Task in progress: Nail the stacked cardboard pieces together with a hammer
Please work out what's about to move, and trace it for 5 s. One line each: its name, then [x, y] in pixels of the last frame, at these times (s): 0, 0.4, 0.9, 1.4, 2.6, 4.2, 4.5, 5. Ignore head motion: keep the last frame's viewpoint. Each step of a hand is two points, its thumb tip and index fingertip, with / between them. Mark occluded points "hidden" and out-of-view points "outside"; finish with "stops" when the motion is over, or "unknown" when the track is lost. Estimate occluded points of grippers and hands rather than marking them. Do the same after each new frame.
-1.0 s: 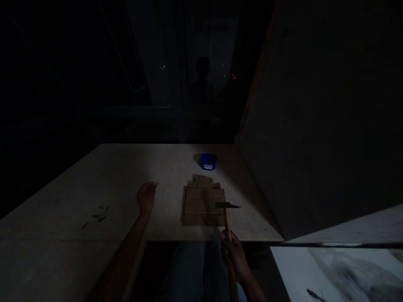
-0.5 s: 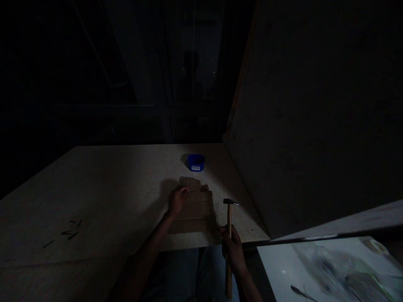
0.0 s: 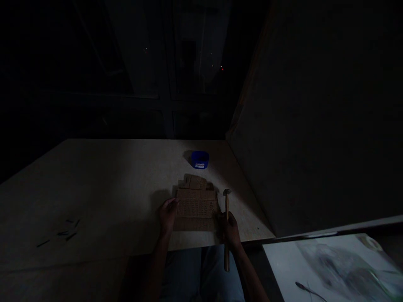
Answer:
wooden-handled hammer: [227, 225] [220, 225] [214, 214] [209, 205] [225, 218] [223, 223] [227, 223] [228, 225]
perforated rectangular cardboard piece: [195, 210] [189, 209] [184, 212] [184, 212] [199, 224] [197, 224] [199, 225] [194, 226]
small dark nail: [177, 200] [169, 202] [166, 203] [197, 201] [207, 210] [201, 199] [202, 201] [175, 202]
left hand: [176, 200]/[176, 200] [167, 202]/[167, 201] [165, 204]/[165, 202] [196, 203]/[199, 202] [205, 210]/[207, 209] [200, 198]/[202, 200] [202, 199]/[202, 202] [176, 202]/[175, 201]

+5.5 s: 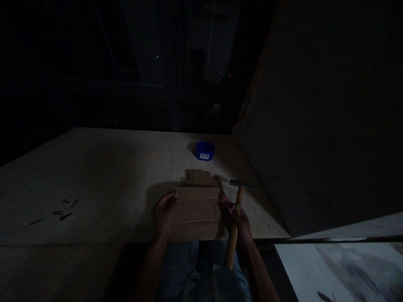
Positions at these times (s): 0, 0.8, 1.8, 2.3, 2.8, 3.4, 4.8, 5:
wooden-handled hammer: [236, 218] [243, 217] hidden [226, 213] [227, 214] [228, 214] [228, 213] [226, 218]
perforated rectangular cardboard piece: [196, 212] [206, 209] stops
small dark nail: [176, 194] [198, 189] [209, 186] [209, 186] [210, 186] [211, 187] [207, 189] [206, 189]
left hand: [179, 195]/[176, 195] [198, 189]/[196, 189] [206, 188]/[209, 186] [207, 188]/[208, 186] [207, 189]/[209, 186] [207, 189]/[210, 188] [207, 191]/[208, 184] [207, 192]/[208, 185]

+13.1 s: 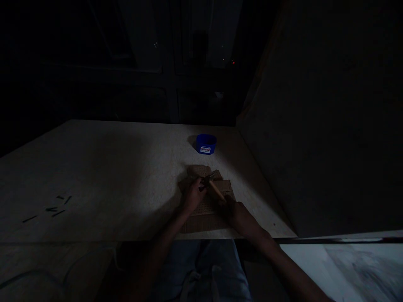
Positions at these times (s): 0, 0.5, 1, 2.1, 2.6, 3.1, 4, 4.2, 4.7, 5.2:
wooden-handled hammer: [224, 201] [229, 202] [234, 215] hidden [202, 209] hidden hidden [234, 213] stops
small dark nail: [59, 213] [59, 213] [59, 213] hidden [92, 194] [199, 193] [211, 186] stops
left hand: [205, 189]/[205, 183] [205, 188]/[206, 182] [207, 187]/[207, 178] [50, 221]/[58, 217] [95, 193]/[101, 190] [195, 179]/[194, 183] [205, 185]/[210, 181] stops
right hand: [220, 202]/[220, 206] [222, 197]/[218, 199] [228, 207]/[227, 215] unknown

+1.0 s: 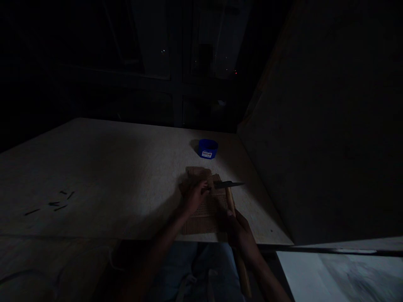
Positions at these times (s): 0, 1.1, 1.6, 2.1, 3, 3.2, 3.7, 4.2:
wooden-handled hammer: [234, 218] hidden [202, 211] hidden hidden [233, 217] stops
small dark nail: [60, 208] hidden [99, 190] [202, 195] [212, 189] stops
left hand: [207, 191]/[208, 182] [53, 216]/[60, 212] [100, 190]/[105, 188] [197, 182]/[195, 185] [206, 188]/[210, 185] stops

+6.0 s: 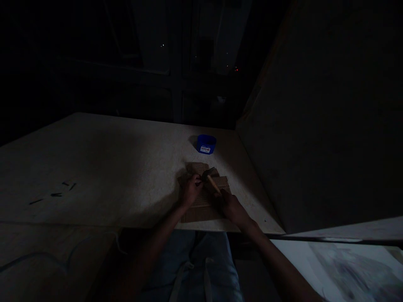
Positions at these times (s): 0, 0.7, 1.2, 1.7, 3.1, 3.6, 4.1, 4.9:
wooden-handled hammer: [220, 195] [228, 199] [206, 196] [196, 200] hidden [220, 205] [234, 212] [231, 210]
small dark nail: [56, 194] [56, 194] [56, 194] hidden hidden [153, 171] [200, 180] [203, 179]
left hand: [202, 183]/[202, 180] [185, 181]/[187, 173] [111, 184]/[106, 175] [50, 203]/[50, 197] [48, 199]/[51, 197] [151, 169]/[153, 168] [197, 177]/[196, 174] [202, 178]/[202, 176]
right hand: [215, 194]/[214, 198] [223, 195]/[219, 202] [200, 194]/[199, 196] [187, 201]/[190, 203] unknown

